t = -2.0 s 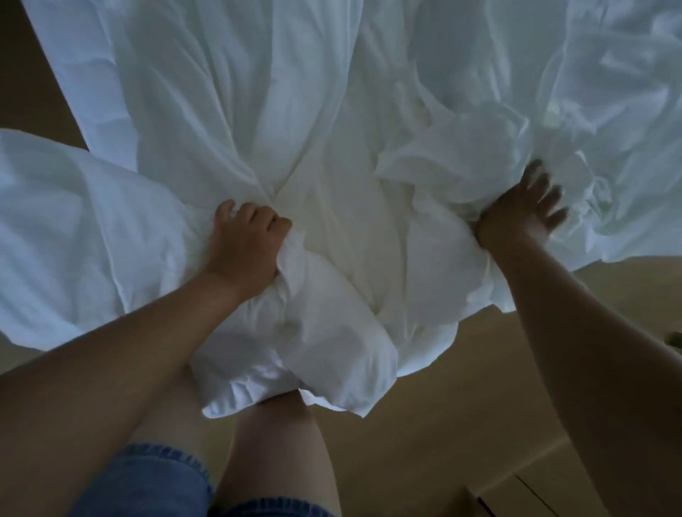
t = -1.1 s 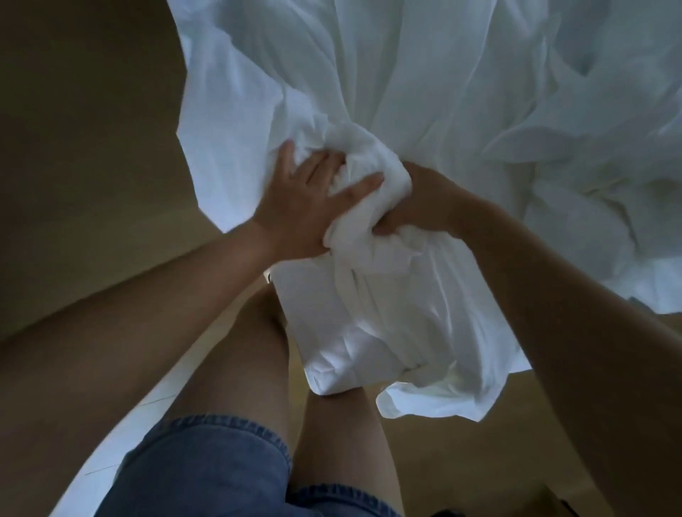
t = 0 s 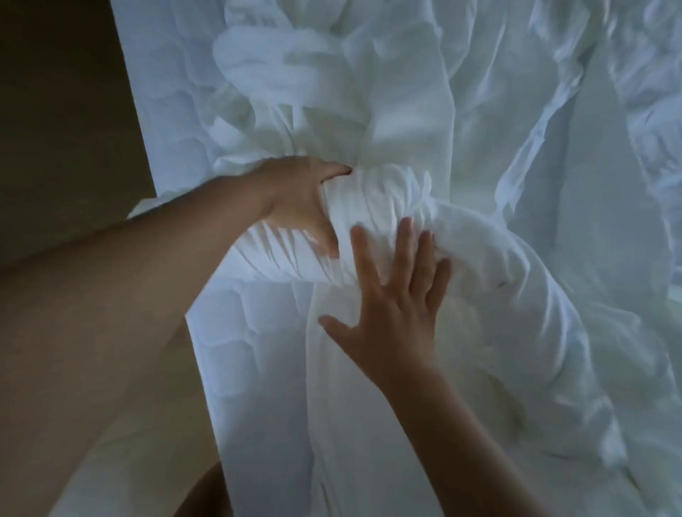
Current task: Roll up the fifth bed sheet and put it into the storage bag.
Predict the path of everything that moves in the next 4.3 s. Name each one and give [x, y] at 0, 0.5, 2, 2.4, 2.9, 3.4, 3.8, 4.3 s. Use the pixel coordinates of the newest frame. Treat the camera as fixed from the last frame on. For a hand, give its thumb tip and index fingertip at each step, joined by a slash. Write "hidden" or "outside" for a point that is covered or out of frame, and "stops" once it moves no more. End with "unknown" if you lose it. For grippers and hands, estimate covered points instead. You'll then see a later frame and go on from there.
white bed sheet: [373, 219] [358, 101] [389, 74] [401, 36] [418, 12] [413, 20] [393, 19] [325, 20]
left hand: [341, 261]/[352, 171] [356, 119]/[354, 93] [382, 21]/[362, 32] [410, 28]/[410, 2] outside outside outside [346, 22]/[335, 43]
right hand: [323, 311]/[366, 224] [353, 122]/[374, 94] [414, 43]/[408, 64] outside/[435, 26] [419, 8]/[435, 10] outside/[443, 15] outside/[428, 6] [362, 44]/[351, 41]

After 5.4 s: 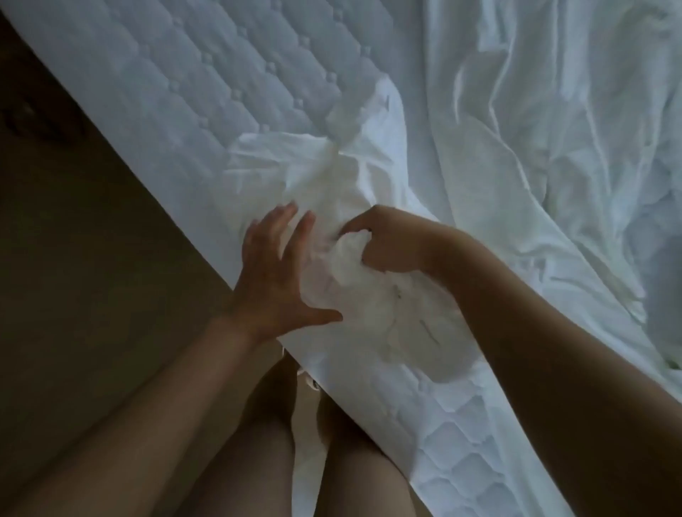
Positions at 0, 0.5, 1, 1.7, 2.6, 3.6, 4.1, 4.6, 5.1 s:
white bed sheet: [357, 240] [372, 237] [369, 224] [298, 200] [340, 186] [425, 323] outside outside outside
left hand: [351, 310]/[313, 208] [370, 298]/[373, 209] [372, 286]/[354, 198] [253, 199]/[233, 246] [342, 164]/[288, 174] [469, 300]/[409, 230] outside outside outside
right hand: [362, 251]/[326, 240] [458, 270]/[530, 215] [489, 235]/[523, 247] [259, 169]/[304, 148] [344, 166]/[355, 175] [468, 337]/[454, 322] outside unknown

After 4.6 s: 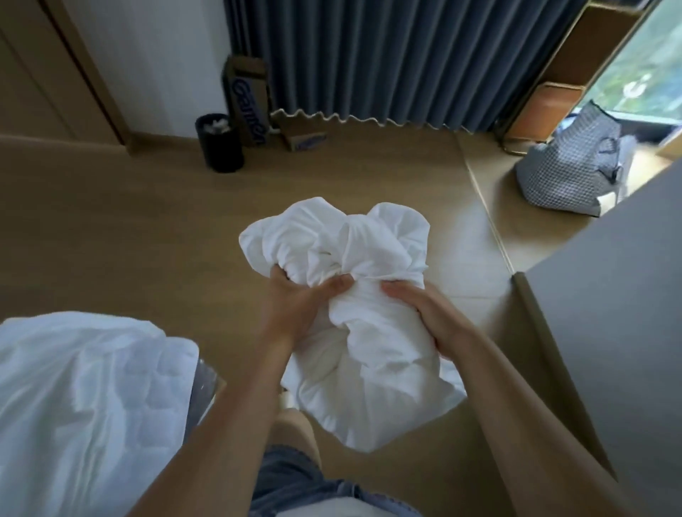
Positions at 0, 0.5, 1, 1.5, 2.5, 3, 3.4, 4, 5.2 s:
white bed sheet: [357, 314] [418, 173] [492, 126] [533, 94] [644, 72] [668, 89] [619, 118] [597, 123] hidden
left hand: [354, 276]/[308, 255] [426, 140]/[400, 139] [503, 93]/[476, 105] [538, 69]/[514, 82] [657, 58]/[640, 67] [674, 78]/[654, 90] [627, 107]/[602, 111] [594, 123]/[593, 121] [591, 114]/[587, 122]
right hand: [379, 287]/[374, 276] [443, 153]/[444, 159] [516, 110]/[514, 116] [551, 79]/[547, 86] [664, 63]/[657, 72] outside/[681, 84] [634, 112]/[627, 118] [602, 125]/[600, 127] [587, 109]/[585, 112]

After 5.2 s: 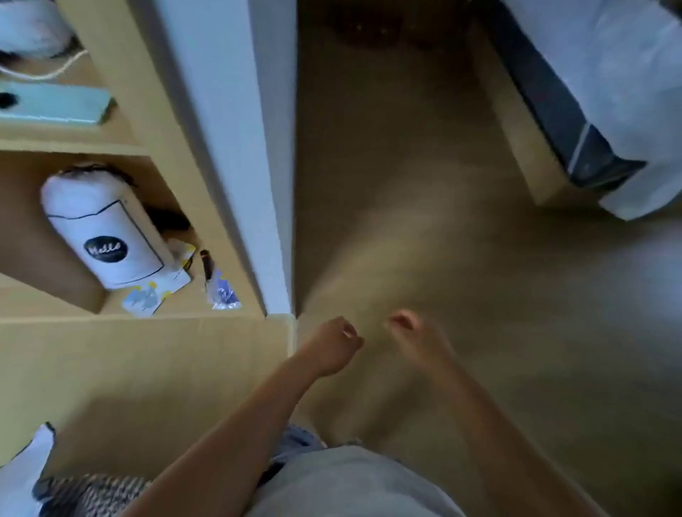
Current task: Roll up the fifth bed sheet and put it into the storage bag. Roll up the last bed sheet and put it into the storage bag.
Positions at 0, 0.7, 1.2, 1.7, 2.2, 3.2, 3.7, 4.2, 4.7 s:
white bed sheet: [634, 96] [634, 96] [634, 96] [634, 96] [634, 96] [632, 94] [624, 26] [599, 43] [591, 75]
left hand: [361, 336]/[354, 336] [480, 180]/[472, 182] [535, 141]/[523, 144] [571, 85]/[559, 92] [612, 66]/[603, 72] [618, 93]/[619, 98] [588, 22]/[586, 29] [599, 42]/[580, 50] [607, 88]/[597, 77]
right hand: [388, 324]/[383, 329] [498, 199]/[499, 203] [568, 147]/[566, 154] [594, 94]/[591, 101] [628, 76]/[624, 82] [627, 98]/[628, 101] [594, 21]/[595, 24] [585, 37]/[587, 44] [600, 94]/[618, 90]

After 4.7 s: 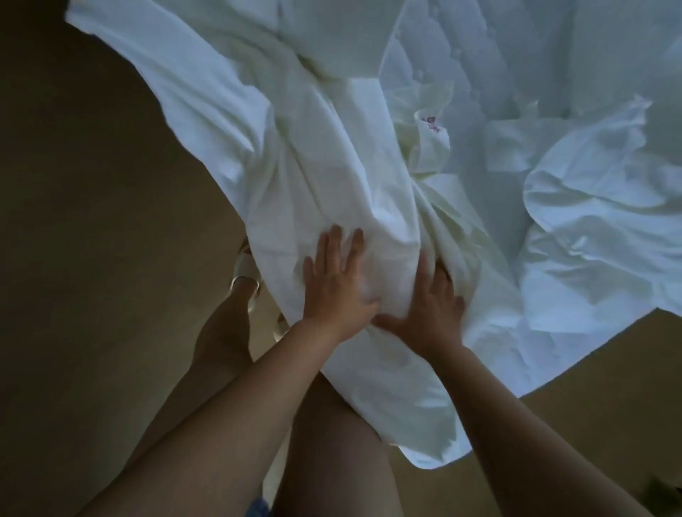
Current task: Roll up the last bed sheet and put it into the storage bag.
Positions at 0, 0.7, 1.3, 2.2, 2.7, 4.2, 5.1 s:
white bed sheet: [341, 203] [345, 164] [297, 152] [242, 43] [275, 149] [309, 17] [352, 86]
left hand: [384, 294]/[356, 225] [367, 180]/[364, 184] [306, 221]/[302, 155] [237, 120]/[264, 76] [261, 226]/[298, 202] [305, 87]/outside [339, 82]/[359, 69]
right hand: [370, 314]/[427, 249] [347, 262]/[372, 146] [311, 176]/[302, 120] [270, 110]/[265, 71] [278, 171]/[301, 146] [331, 52]/[349, 23] [328, 166]/[368, 78]

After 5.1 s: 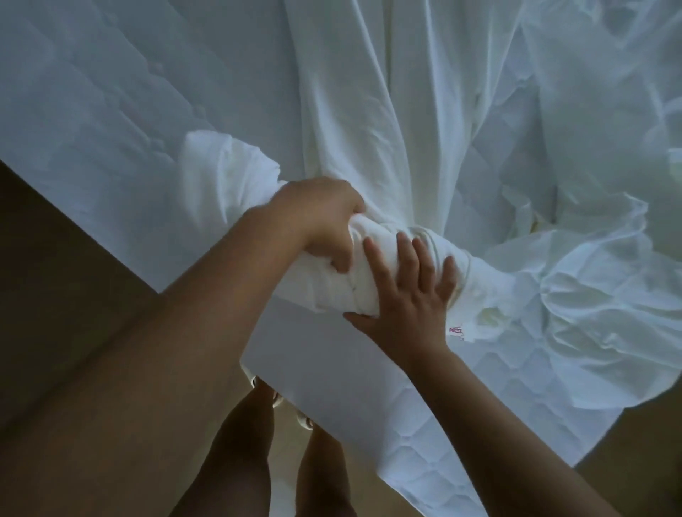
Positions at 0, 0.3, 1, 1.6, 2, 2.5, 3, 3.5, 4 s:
white bed sheet: [357, 250] [363, 178] [390, 130] [383, 102] [408, 65] outside outside outside [329, 159]
left hand: [345, 257]/[358, 228] [350, 255]/[369, 163] [400, 146]/[376, 107] [435, 148]/[424, 109] [413, 25]/[392, 49] outside outside outside [337, 137]/[326, 155]
right hand: [345, 322]/[370, 239] [369, 207]/[393, 134] [403, 106]/[406, 118] [421, 68]/[407, 93] [438, 18]/[440, 5] outside outside [421, 32]/outside [358, 208]/[341, 143]

